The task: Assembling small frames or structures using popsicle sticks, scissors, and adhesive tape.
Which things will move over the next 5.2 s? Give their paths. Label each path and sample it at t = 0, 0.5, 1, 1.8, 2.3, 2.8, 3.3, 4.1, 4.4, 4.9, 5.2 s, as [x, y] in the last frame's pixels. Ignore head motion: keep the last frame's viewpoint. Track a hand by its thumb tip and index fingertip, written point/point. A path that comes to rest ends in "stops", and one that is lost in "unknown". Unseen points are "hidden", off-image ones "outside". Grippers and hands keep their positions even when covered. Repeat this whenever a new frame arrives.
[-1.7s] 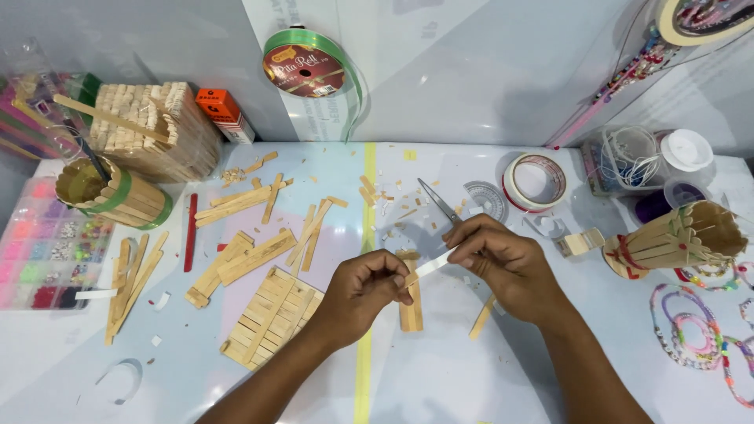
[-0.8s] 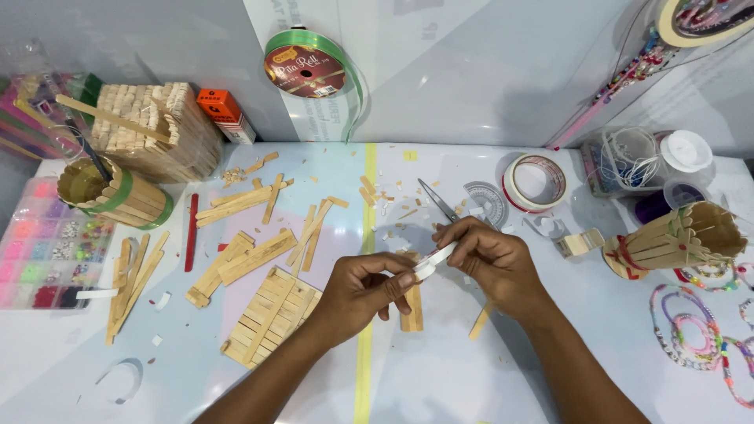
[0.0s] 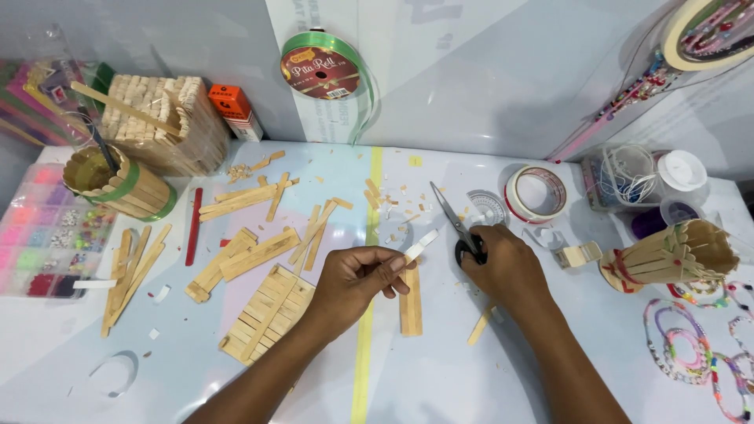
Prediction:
thin adhesive tape roll: [421, 246] [410, 235] [365, 209] [390, 220] [391, 221] [389, 222] [391, 220] [399, 241] [408, 251] [467, 238] [468, 244]
black-handled scissors: [458, 226] [476, 233] [441, 277] [437, 280] [436, 279] [435, 278] [451, 274] [472, 235] [472, 227] stops
short popsicle stick piece: [406, 259] [398, 251] [357, 226] [378, 239] [379, 239] [377, 239] [377, 239] [370, 244] [378, 248] [385, 238] [386, 242]
left hand: [402, 260]/[410, 267] [392, 253]/[401, 256] [351, 227]/[362, 228] [375, 243]/[380, 243] [376, 243]/[381, 244] [376, 243]/[380, 242] [375, 241]/[381, 242] [369, 240]/[378, 245] [374, 246]/[383, 254] [379, 241]/[385, 243] [388, 250]/[390, 249]
right hand: [468, 257]/[476, 233] [482, 265]/[475, 223] [459, 311]/[437, 280] [456, 298]/[430, 275] [456, 296]/[429, 275] [452, 300]/[431, 272] [473, 315]/[437, 271] [467, 264]/[482, 253] [452, 266]/[451, 242] [488, 235]/[483, 230] [487, 230]/[491, 217]

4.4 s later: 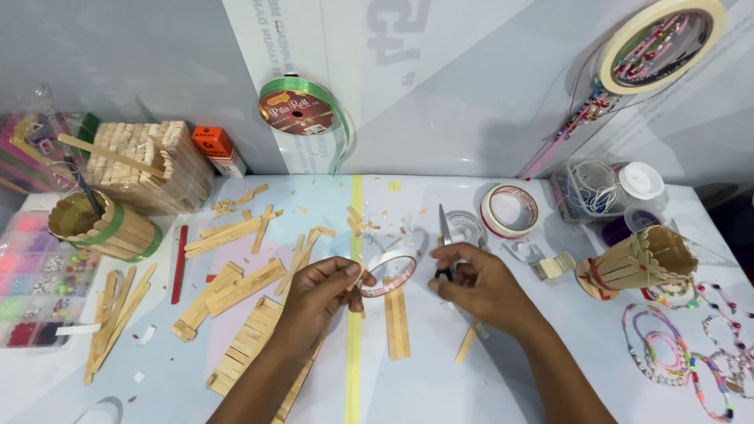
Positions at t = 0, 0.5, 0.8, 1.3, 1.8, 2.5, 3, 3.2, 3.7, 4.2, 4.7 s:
thin adhesive tape roll: [388, 273] [447, 257] stops
clear and yellow utility knife: [494, 285] [494, 285] [494, 285] [494, 285] [494, 285] [494, 285] [494, 285] [494, 285] [494, 285] [494, 285] [486, 268]
short popsicle stick piece: [359, 272] [365, 262] [366, 265] [391, 290] [392, 294] [398, 301] [393, 300] [393, 299] [393, 296] [391, 289] [372, 272]
left hand: [355, 270]/[364, 278] [359, 265]/[366, 266] [368, 273]/[371, 272] [392, 294]/[393, 294] [390, 294]/[392, 289] [348, 266]/[349, 261] [392, 297]/[391, 303] [394, 301]/[392, 301] [391, 297]/[389, 300] [385, 284]/[389, 282] [368, 277]/[373, 274]
right hand: [432, 285]/[430, 261] [465, 253]/[460, 248] [463, 247]/[466, 235] [397, 301]/[398, 311] [394, 300]/[396, 304] [404, 311]/[416, 320] [396, 309]/[404, 319] [398, 309]/[409, 321] [396, 304]/[403, 315] [396, 303]/[400, 313] [483, 276]/[492, 261]

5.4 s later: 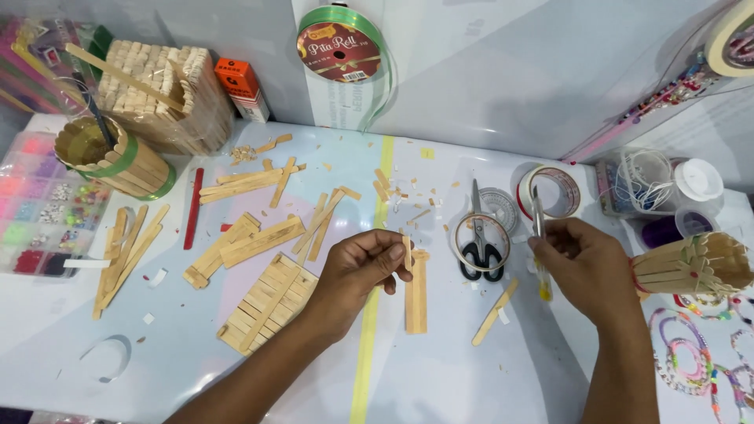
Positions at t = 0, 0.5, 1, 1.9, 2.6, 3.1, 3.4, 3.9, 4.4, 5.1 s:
clear and yellow utility knife: [541, 243] [457, 272] [458, 270] [457, 269] [470, 266] [453, 281] [474, 259] [465, 271] stops
short popsicle stick piece: [408, 253] [411, 261] [411, 261] [411, 264] [402, 248] [396, 242] [396, 241] [409, 261] [413, 266] [412, 268]
left hand: [400, 251]/[409, 251] [408, 259]/[412, 269] [409, 261]/[413, 270] [409, 264]/[409, 274] [396, 251]/[397, 247] [394, 246]/[389, 242] [391, 244]/[392, 238] [403, 263]/[413, 255] [409, 268]/[416, 265] [409, 268]/[415, 263]
right hand: [536, 241]/[537, 235] [467, 280]/[450, 260] [466, 276]/[452, 257] [473, 271]/[452, 257] [475, 268]/[452, 247] [454, 302]/[432, 255] [479, 270]/[455, 280] [473, 272]/[459, 252] stops

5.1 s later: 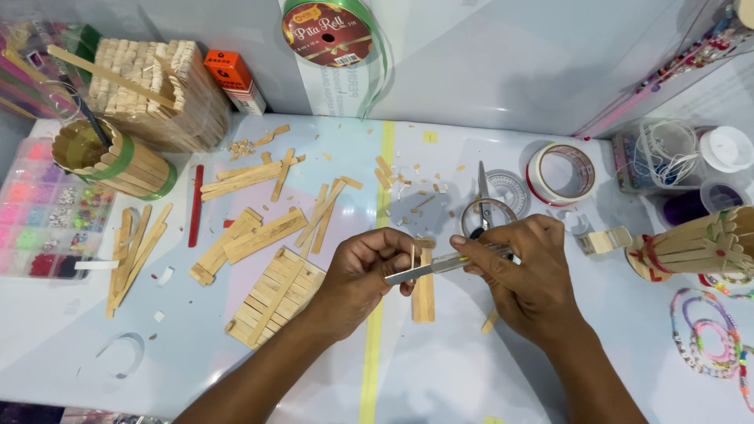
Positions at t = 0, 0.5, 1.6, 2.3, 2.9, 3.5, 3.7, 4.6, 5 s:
clear and yellow utility knife: [462, 260] [462, 261] [458, 265] [460, 262] [463, 260] [466, 258] [467, 258] [489, 258] [471, 277]
short popsicle stick piece: [412, 258] [417, 259] [413, 259] [416, 262] [419, 266] [422, 273] [422, 273] [412, 258] [402, 273]
left hand: [410, 259]/[416, 253] [413, 261]/[418, 257] [412, 258]/[417, 258] [416, 269]/[417, 260] [420, 269]/[419, 265] [421, 279]/[424, 270] [421, 279]/[425, 272] [404, 258]/[409, 261] [389, 280]/[389, 277]
right hand: [477, 255]/[458, 241] [489, 253]/[458, 243] [488, 257]/[454, 244] [485, 254]/[458, 242] [485, 252]/[461, 241] [488, 251]/[464, 240] [490, 251]/[466, 239] [496, 254]/[462, 239] [474, 267]/[441, 261]

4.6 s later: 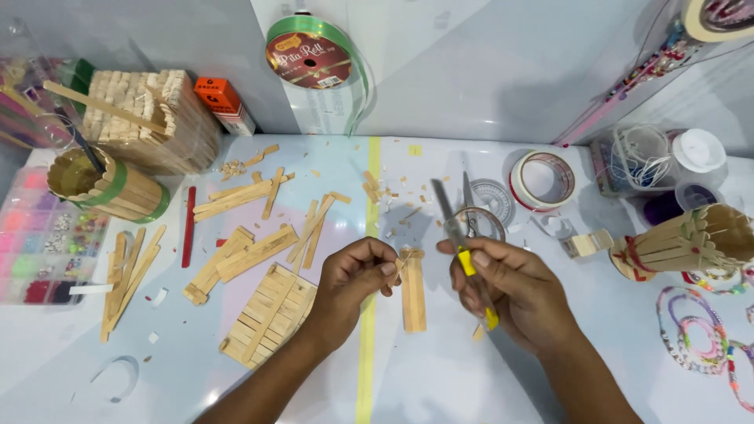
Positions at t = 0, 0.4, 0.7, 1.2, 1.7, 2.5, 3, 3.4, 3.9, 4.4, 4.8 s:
clear and yellow utility knife: [468, 264] [452, 282] [426, 289] [463, 272] [510, 233] [533, 208] [568, 213] [533, 215] [524, 243] stops
short popsicle stick piece: [397, 267] [387, 282] [379, 294] [379, 294] [379, 294] hidden hidden [394, 257] [402, 264] [423, 272] [413, 267]
left hand: [390, 268]/[395, 270] [379, 290]/[379, 287] [396, 261]/[392, 271] [395, 271]/[400, 271] [447, 370]/[427, 370] [374, 296]/[377, 297] [373, 294]/[376, 305] [393, 274]/[401, 256] [399, 269]/[399, 263] [389, 256]/[393, 258] [416, 274]/[420, 257]
right hand: [476, 260]/[445, 247] [457, 273]/[426, 269] [431, 282]/[404, 278] [468, 267]/[440, 259] [516, 214]/[506, 256] [529, 208]/[515, 200] [566, 234]/[538, 191] [537, 234]/[535, 200] [423, 284]/[418, 270] [434, 267]/[424, 275] [423, 276]/[419, 282]

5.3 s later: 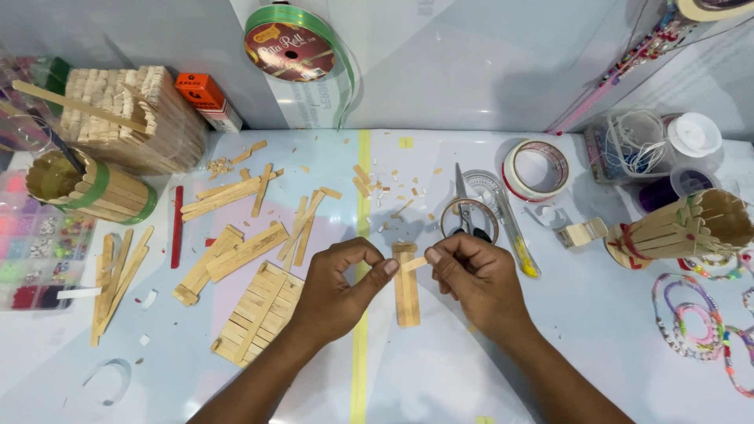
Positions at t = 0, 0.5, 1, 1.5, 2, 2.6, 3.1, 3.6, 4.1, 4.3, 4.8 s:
clear and yellow utility knife: [516, 233] [516, 233] [513, 227] [533, 212] [479, 221] [420, 260] [411, 273] stops
short popsicle stick piece: [413, 264] [407, 269] [388, 257] [379, 251] [369, 249] [375, 251] [375, 251] [378, 259] [382, 262] stops
left hand: [392, 262]/[388, 279] [401, 275]/[414, 262] [386, 263]/[389, 247] [380, 256]/[381, 240] [369, 252]/[374, 236] [373, 256]/[379, 236] [378, 270]/[380, 237] [381, 264]/[388, 247] stops
right hand: [433, 252]/[429, 264] [417, 272]/[418, 282] [512, 232]/[526, 207] [538, 217]/[527, 223] [488, 243]/[471, 208] [427, 266]/[420, 272] [422, 279]/[409, 256] [436, 259]/[408, 249] [440, 258]/[409, 249] [449, 257]/[406, 252] [441, 257]/[409, 249]

